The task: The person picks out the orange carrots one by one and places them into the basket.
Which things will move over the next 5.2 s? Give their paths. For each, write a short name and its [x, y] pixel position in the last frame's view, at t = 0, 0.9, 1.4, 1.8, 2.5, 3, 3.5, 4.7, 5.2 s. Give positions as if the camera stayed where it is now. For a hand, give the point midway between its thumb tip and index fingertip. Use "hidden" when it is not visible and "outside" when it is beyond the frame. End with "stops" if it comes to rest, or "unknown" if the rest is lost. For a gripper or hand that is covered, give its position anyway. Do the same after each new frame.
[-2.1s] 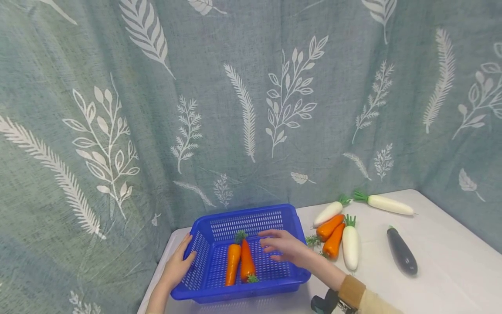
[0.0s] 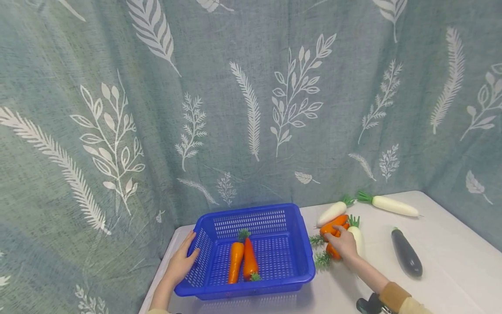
orange carrot with green leaves: [335, 247] [334, 241] [333, 238] [334, 237] [333, 237] [332, 238] [331, 239] [334, 231] [339, 217]
right hand: [319, 228] [317, 235] [316, 235] [317, 236] [316, 235] [316, 236] [316, 236] [321, 227] [325, 213]

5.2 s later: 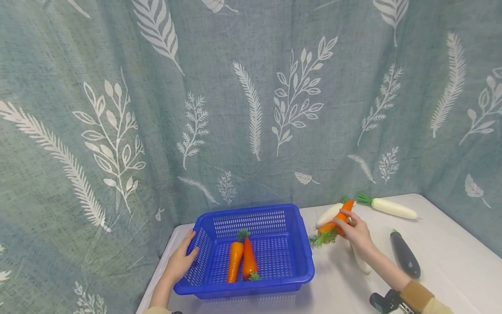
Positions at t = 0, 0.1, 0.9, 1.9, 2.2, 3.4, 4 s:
orange carrot with green leaves: [343, 219] [343, 219] [322, 221] [293, 224] [285, 227] [260, 237] [260, 248]
right hand: [325, 214] [326, 213] [310, 213] [282, 217] [274, 219] [249, 229] [247, 239]

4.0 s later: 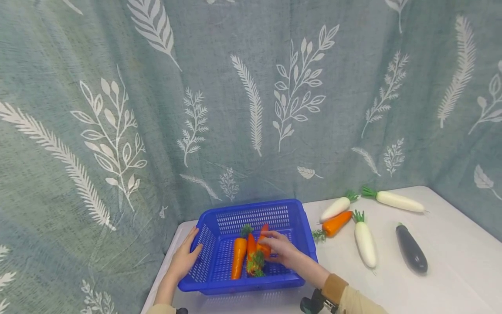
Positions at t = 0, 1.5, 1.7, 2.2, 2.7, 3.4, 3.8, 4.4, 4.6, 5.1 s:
orange carrot with green leaves: [264, 243] [266, 254] [266, 253] [264, 253] stops
right hand: [250, 236] [255, 250] [257, 252] [258, 255] [254, 257] [254, 256] [255, 256] [256, 254] [256, 253] [255, 248]

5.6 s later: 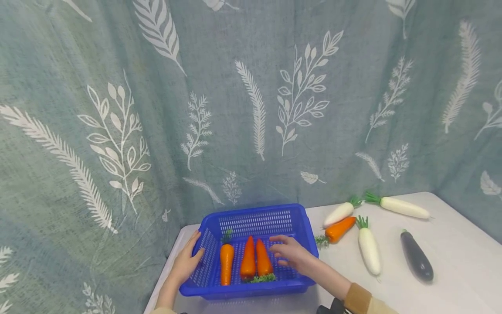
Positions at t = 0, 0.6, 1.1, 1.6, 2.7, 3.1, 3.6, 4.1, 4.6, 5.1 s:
right hand: [260, 241] [272, 231] [293, 224] [313, 225] [327, 223] [325, 222] [321, 224] [322, 230] stops

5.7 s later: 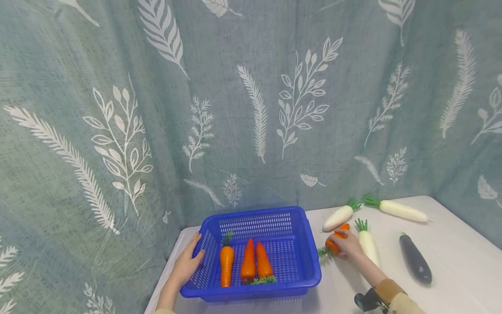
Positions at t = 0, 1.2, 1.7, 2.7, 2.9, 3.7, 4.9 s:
orange carrot with green leaves: [337, 239] [336, 215] [322, 221] [288, 228] [283, 235] [278, 251] [282, 259]
right hand: [321, 231] [322, 209] [309, 215] [277, 224] [272, 231] [265, 246] [270, 260]

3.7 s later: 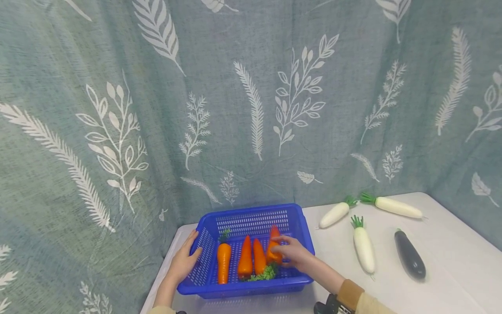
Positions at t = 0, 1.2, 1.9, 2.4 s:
right hand: [262, 243] [267, 257] [266, 257] [267, 251]

